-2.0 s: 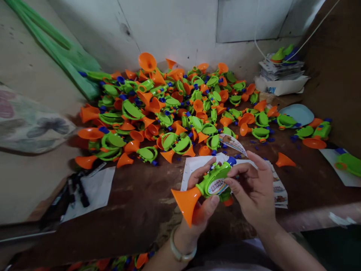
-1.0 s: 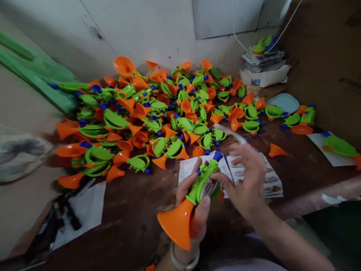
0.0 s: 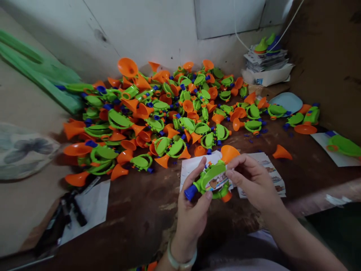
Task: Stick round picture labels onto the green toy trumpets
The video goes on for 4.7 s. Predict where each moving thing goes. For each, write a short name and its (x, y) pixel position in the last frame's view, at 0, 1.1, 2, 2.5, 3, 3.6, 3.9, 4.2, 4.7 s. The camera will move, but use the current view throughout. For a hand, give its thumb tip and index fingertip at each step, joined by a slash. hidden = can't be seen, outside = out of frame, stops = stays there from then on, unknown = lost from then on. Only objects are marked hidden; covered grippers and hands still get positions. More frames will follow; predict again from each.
green toy trumpet with orange bell: (212, 179) (210, 181) (127, 208) stops
nearly empty white label sheet: (192, 169) (192, 169) (206, 174) (208, 182) (208, 181) (208, 187) (206, 192) (207, 198) (205, 197)
oval picture label: (217, 181) (214, 184) (127, 207) stops
left hand: (214, 190)/(201, 166) (211, 193)/(205, 179) (203, 196)/(204, 178) (201, 175)/(191, 156) (201, 179)/(203, 171) (203, 187)/(205, 177) (192, 176)/(192, 170) (188, 171)/(187, 166) (184, 171)/(181, 166)
right hand: (225, 170)/(229, 170) (218, 172)/(220, 175) (223, 178)/(223, 168) (221, 184)/(213, 176) (226, 190)/(218, 199) (229, 194)/(220, 202) (228, 206)/(220, 218) (231, 204)/(231, 185) (228, 195)/(233, 178)

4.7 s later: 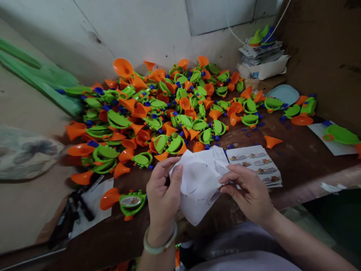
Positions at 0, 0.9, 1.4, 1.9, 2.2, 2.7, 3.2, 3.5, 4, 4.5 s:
green toy trumpet with orange bell: (175, 145) (175, 145) (175, 145) (169, 144) (212, 168) (208, 173) (209, 174) (209, 172) (207, 172) (205, 173)
nearly empty white label sheet: (200, 187) (206, 181) (190, 162) stops
oval picture label: hidden hidden (223, 203) (222, 156) (222, 131) (225, 134) (215, 177) stops
oval picture label: hidden (235, 186) (229, 193) (240, 143) (244, 129) (250, 127) (239, 134) (240, 134) (236, 134) (233, 131)
left hand: (180, 164)/(178, 160) (193, 154)/(193, 150) (196, 143)/(195, 140) (177, 141)/(175, 134) (225, 177)/(229, 167) (207, 178)/(200, 160) (216, 191)/(201, 159) (214, 185)/(202, 159) (210, 180)/(199, 162) (209, 183)/(199, 167)
right hand: (223, 184)/(226, 168) (234, 193)/(227, 201) (237, 205)/(233, 203) (231, 176)/(248, 150) (229, 156)/(243, 133) (230, 157)/(250, 130) (225, 165)/(243, 138) (226, 165)/(244, 138) (223, 165)/(242, 139) (221, 162)/(239, 138)

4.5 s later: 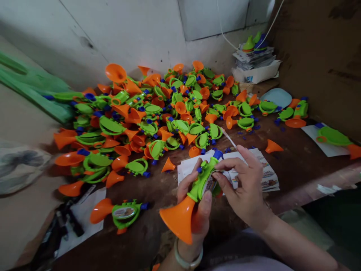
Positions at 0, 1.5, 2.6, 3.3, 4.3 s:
green toy trumpet with orange bell: (202, 181) (207, 177) (151, 191) (141, 200) (141, 200)
white sheet of picture labels: (261, 172) (261, 172) (261, 172) (249, 170) (228, 186)
oval picture label: (228, 138) (210, 183) (158, 187) (141, 197) (141, 197)
left hand: (206, 192)/(195, 175) (211, 191)/(202, 168) (163, 199)/(158, 185) (187, 201)/(191, 187) (206, 189)/(204, 176)
right hand: (217, 169)/(235, 145) (213, 175)/(216, 175) (239, 164)/(236, 159) (261, 183)/(243, 180) (246, 192)/(237, 170)

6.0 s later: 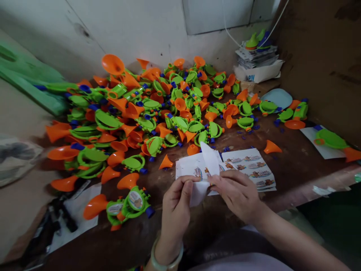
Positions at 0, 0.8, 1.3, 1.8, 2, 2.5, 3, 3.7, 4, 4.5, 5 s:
green toy trumpet with orange bell: (179, 124) (179, 122) (216, 179) (201, 180) (200, 181) (199, 180) (198, 179) (199, 181) (199, 180) (205, 166) (192, 182)
white sheet of picture labels: (202, 181) (193, 159) stops
oval picture label: hidden (195, 208) (227, 138) (215, 181) (210, 181) (207, 184) (205, 184) (207, 184) (204, 183) hidden hidden
oval picture label: (210, 159) (246, 152) (285, 144) (258, 130) (242, 132) (240, 134) (243, 135) (237, 128) (270, 116) (293, 137) (205, 188)
left hand: (193, 179)/(199, 182) (190, 136)/(191, 134) (189, 172)/(195, 176) (203, 184)/(194, 165) (203, 192)/(196, 176) (204, 196)/(199, 182) (202, 191)/(197, 186) (204, 193)/(200, 189) (198, 192)/(190, 186) (213, 193)/(200, 169) (202, 190)/(190, 167)
right hand: (217, 186)/(212, 176) (212, 210)/(217, 185) (224, 183)/(251, 155) (229, 174)/(265, 142) (221, 172)/(248, 139) (218, 178)/(246, 146) (219, 175)/(250, 151) (217, 168)/(236, 138) (222, 159)/(255, 131) (221, 172)/(242, 150) (212, 170)/(216, 172)

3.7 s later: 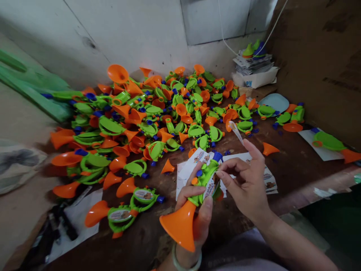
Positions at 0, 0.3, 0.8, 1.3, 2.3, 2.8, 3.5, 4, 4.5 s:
green toy trumpet with orange bell: (203, 183) (203, 183) (210, 167) (196, 184) (197, 182) (194, 190) (139, 197) (157, 214) (157, 214)
white sheet of picture labels: (196, 163) (196, 163) (196, 163) (196, 163) (196, 163) (196, 163) (200, 174) (202, 165) (194, 175)
oval picture label: (237, 132) (267, 121) (289, 140) (209, 190) (206, 185) (205, 187) (173, 204) (156, 213) (156, 213)
left hand: (207, 195)/(203, 192) (201, 195)/(194, 189) (216, 196)/(202, 173) (206, 193)/(193, 170) (203, 191)/(194, 177) (200, 198)/(191, 182) (165, 200)/(155, 183) (188, 178)/(170, 166) (195, 179)/(190, 172)
right hand: (219, 170)/(237, 142) (224, 162)/(254, 134) (223, 174)/(242, 153) (215, 173)/(219, 174) (209, 171)/(213, 173) (203, 178)/(219, 149) (214, 175)/(212, 153) (220, 161)/(218, 150) (208, 180)/(205, 169)

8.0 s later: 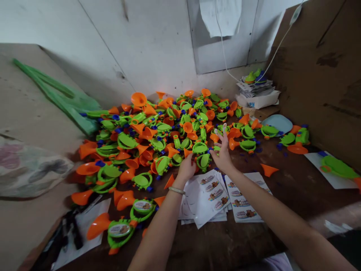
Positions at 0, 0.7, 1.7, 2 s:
green toy trumpet body: (203, 160) (202, 154) (221, 161) (221, 161)
oval picture label: (218, 133) (219, 128) (230, 134) (234, 134)
oval picture label: (225, 129) (229, 126) (257, 125) (258, 125)
right hand: (210, 149)/(224, 130) (215, 140)/(229, 126) (232, 143)/(250, 129) (234, 144)/(252, 132)

